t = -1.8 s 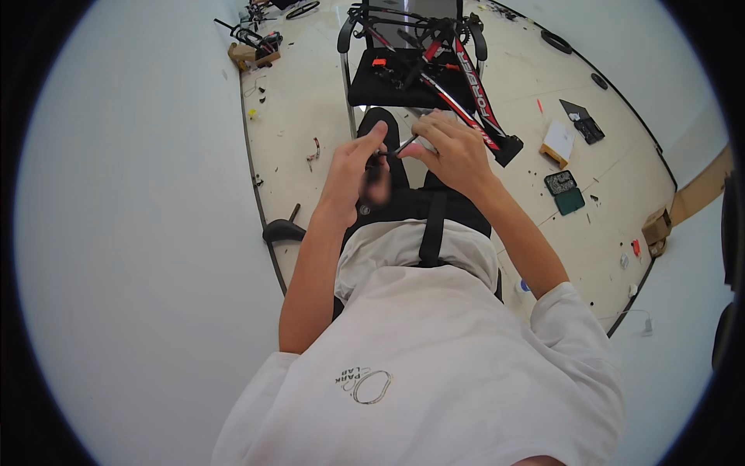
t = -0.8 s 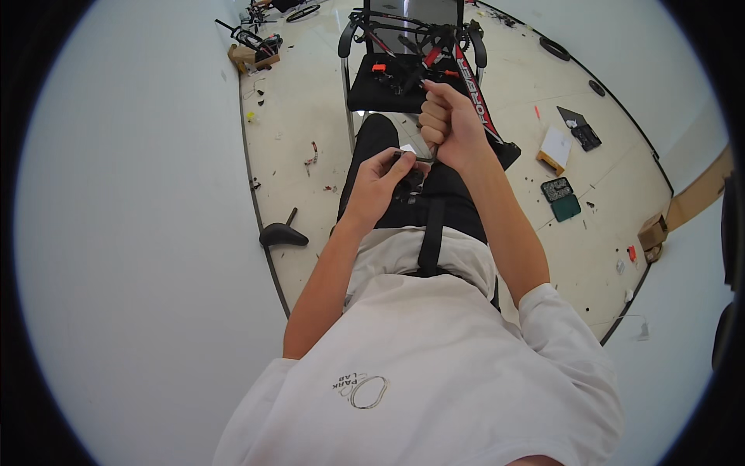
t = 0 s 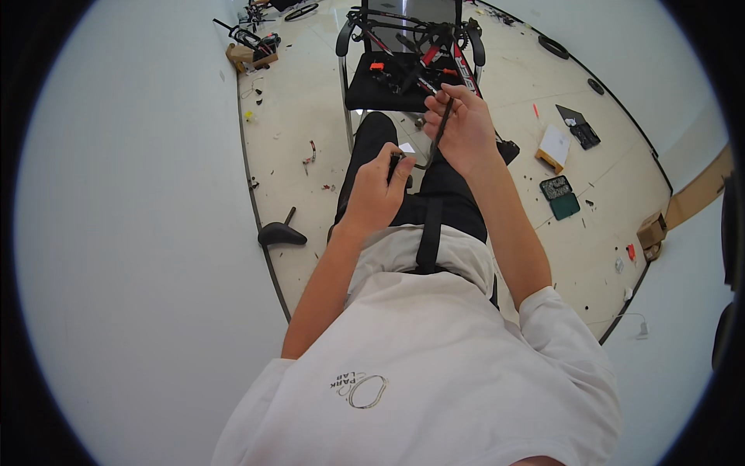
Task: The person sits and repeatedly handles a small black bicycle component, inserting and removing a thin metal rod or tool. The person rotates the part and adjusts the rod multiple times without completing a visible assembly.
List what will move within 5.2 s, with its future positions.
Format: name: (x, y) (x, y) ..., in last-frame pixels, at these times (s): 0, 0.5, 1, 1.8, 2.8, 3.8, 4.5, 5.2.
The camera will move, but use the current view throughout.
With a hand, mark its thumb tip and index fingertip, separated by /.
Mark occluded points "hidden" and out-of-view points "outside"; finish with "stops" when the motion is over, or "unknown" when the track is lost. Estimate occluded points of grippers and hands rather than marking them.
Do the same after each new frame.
black bicycle brake caliper: (397, 170) (389, 174) (362, 158) (362, 162) (356, 154) (374, 171) (378, 169) (392, 172)
L-shaped hex key: (439, 135) (404, 161) (386, 151) (402, 152) hidden (385, 157) (397, 145) (402, 153)
left hand: (412, 158)/(402, 167) (391, 150)/(395, 173) (369, 125)/(367, 148) (369, 134)/(363, 156) (380, 137)/(374, 156) (368, 134)/(378, 166) (364, 130)/(400, 150) (379, 129)/(399, 163)
right hand: (446, 86)/(443, 95) (394, 94)/(407, 122) (405, 150)/(388, 162) (419, 148)/(406, 150) (408, 194)/(372, 166) (375, 162)/(395, 169) (400, 138)/(403, 155) (406, 145)/(398, 166)

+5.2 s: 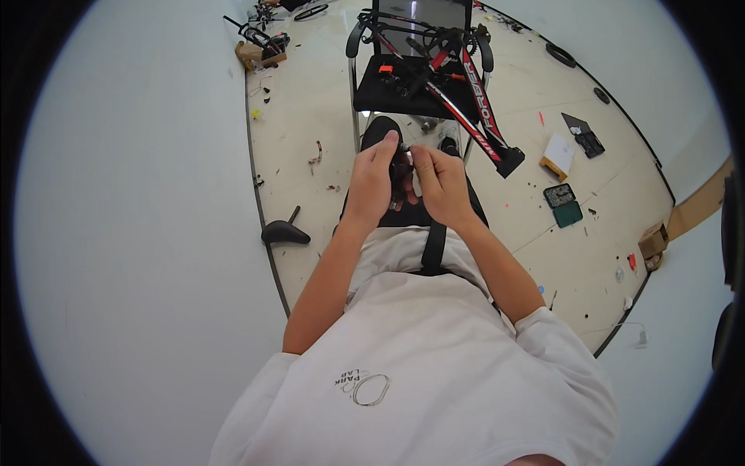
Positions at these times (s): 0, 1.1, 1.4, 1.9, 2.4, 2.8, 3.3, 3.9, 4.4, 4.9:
black bicycle brake caliper: (399, 175) (408, 158) (406, 161) (401, 162) (393, 167) (345, 257) (344, 265) (422, 181) (445, 164) (440, 159)
L-shaped hex key: (410, 156) (429, 130) (428, 132) (449, 199) (446, 207) (432, 189) (330, 233) (467, 173) (485, 172) (494, 170)
left hand: (387, 131)/(406, 165) (403, 166)/(418, 129) (408, 175)/(418, 133) (428, 172)/(414, 137) (416, 156)/(415, 141) (347, 178)/(357, 174) (338, 181)/(352, 178) (309, 140)/(336, 132) (417, 150)/(433, 137) (440, 169)/(430, 135)
right hand: (414, 149)/(405, 169) (440, 125)/(452, 161) (440, 126)/(453, 163) (443, 134)/(459, 166) (439, 148)/(458, 188) (423, 156)/(444, 185) (339, 265)/(351, 243) (431, 182)/(448, 176) (442, 176)/(466, 171) (472, 169)/(469, 170)

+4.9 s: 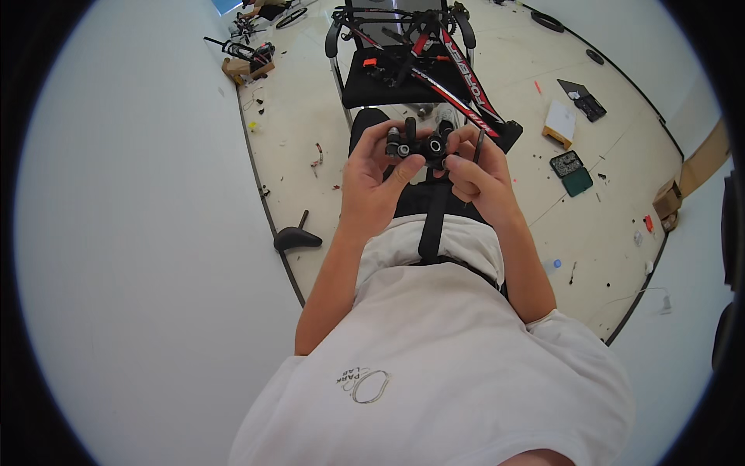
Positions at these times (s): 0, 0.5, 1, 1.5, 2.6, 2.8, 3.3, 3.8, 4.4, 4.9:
black bicycle brake caliper: (419, 146) (373, 163) (385, 174) (375, 181) (364, 179) (390, 189) (377, 166) (384, 175) (406, 180) (358, 174)
L-shaped hex key: (478, 148) (453, 154) (440, 228) (439, 234) (404, 188) (415, 188) (418, 171) (391, 206) (411, 201) (391, 191)
left hand: (419, 155)/(406, 123) (347, 132)/(373, 133) (369, 146)/(375, 140) (379, 174)/(369, 153) (355, 136)/(372, 150) (395, 149)/(404, 171) (389, 148)/(385, 139) (387, 146)/(388, 147) (417, 177)/(416, 176) (347, 153)/(345, 153)
right hand: (455, 151)/(452, 152) (442, 159)/(445, 169) (427, 184)/(448, 209) (414, 198)/(443, 218) (420, 198)/(433, 204) (433, 166)/(430, 170) (437, 157)/(436, 168) (399, 257)/(393, 231) (404, 219)/(408, 200) (402, 215)/(387, 179)

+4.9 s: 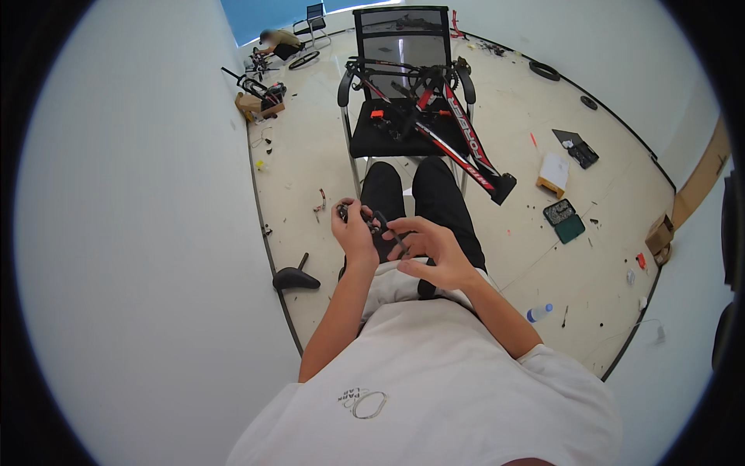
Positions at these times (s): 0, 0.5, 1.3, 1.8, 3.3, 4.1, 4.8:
black bicycle brake caliper: (364, 220) (367, 220) (374, 228) (393, 233) (393, 237) (388, 213) (416, 244)
L-shaped hex key: (396, 236) (412, 217) (423, 230) (427, 232) (393, 283) (414, 247) (429, 221)
left hand: (355, 200)/(354, 200) (360, 204)/(352, 205) (353, 198)/(363, 212) (394, 197)/(399, 210) (378, 190)/(383, 202) (405, 203)/(402, 204) (418, 209)/(421, 215)
right hand: (404, 259)/(392, 226) (426, 218)/(409, 212) (443, 211)/(409, 222) (432, 200)/(431, 221) (397, 293)/(390, 280) (398, 229)/(389, 223) (432, 195)/(424, 196)

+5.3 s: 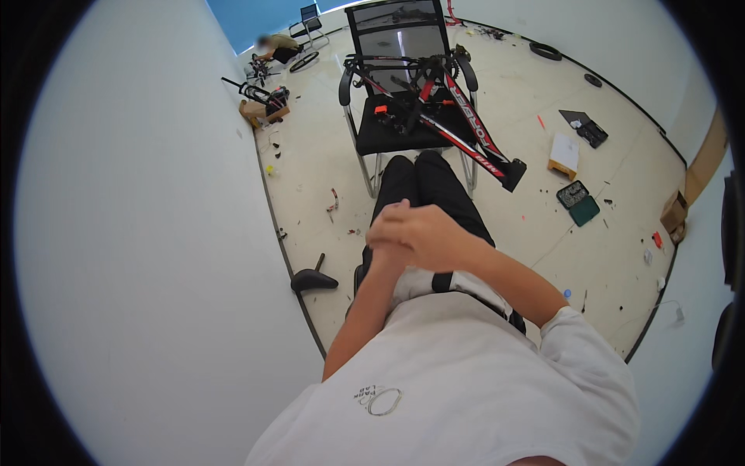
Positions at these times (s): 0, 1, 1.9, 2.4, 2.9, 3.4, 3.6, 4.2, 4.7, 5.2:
black bicycle brake caliper: (415, 231) (392, 215) (411, 233) (373, 224) (400, 240) (350, 214) (379, 223) (382, 219) (380, 219) (393, 221)
L-shaped hex key: (421, 222) (380, 242) (408, 215) (386, 243) (399, 216) (385, 210) (368, 237) (400, 247) (407, 222) (412, 220)
left hand: (394, 204)/(400, 206) (396, 193)/(400, 198) (396, 192)/(396, 195) (366, 185)/(366, 198) (405, 197)/(407, 205) (331, 186)/(335, 198) (360, 187)/(362, 197) (366, 185)/(368, 193) (362, 184)/(363, 193) (378, 184)/(378, 191)
right hand: (388, 244)/(378, 238) (408, 253)/(381, 248) (375, 190)/(365, 178) (413, 282)/(406, 280) (388, 179)/(385, 179) (408, 221)/(408, 222) (386, 284)/(381, 252) (414, 256)/(421, 270) (419, 226)/(437, 238) (410, 209)/(400, 195)

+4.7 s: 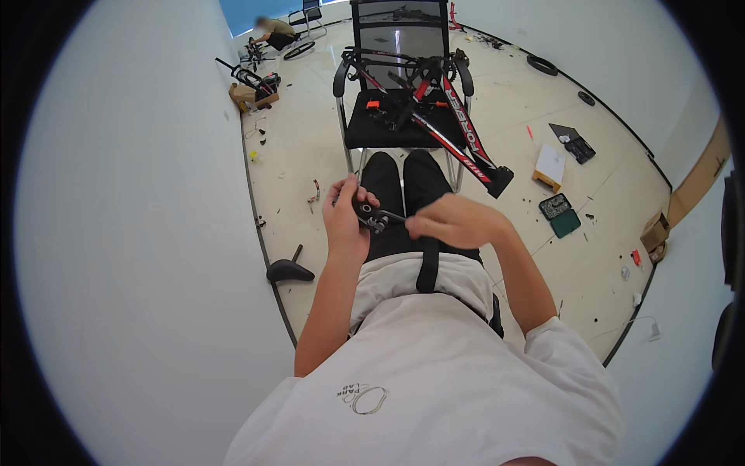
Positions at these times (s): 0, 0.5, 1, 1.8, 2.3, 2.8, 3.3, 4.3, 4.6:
black bicycle brake caliper: (368, 213) (381, 216) (390, 224) (398, 225) (376, 211) (376, 216) (381, 220) (385, 218) (373, 211)
L-shaped hex key: (396, 218) (403, 216) (403, 212) (403, 206) (363, 226) (398, 227) (408, 271) (391, 249) (413, 250)
left hand: (352, 175)/(352, 185) (369, 176)/(368, 184) (382, 182)/(382, 189) (389, 185)/(389, 194) (367, 178)/(367, 186) (357, 175)/(357, 184) (367, 177)/(368, 186) (378, 185)/(387, 196) (352, 176)/(361, 185)
right hand: (409, 223)/(424, 236) (403, 204)/(392, 189) (399, 232)/(381, 206) (406, 212)/(396, 198) (395, 252)/(370, 235) (405, 235)/(414, 247) (409, 263)/(405, 262) (385, 273)/(385, 246) (403, 231)/(396, 229)

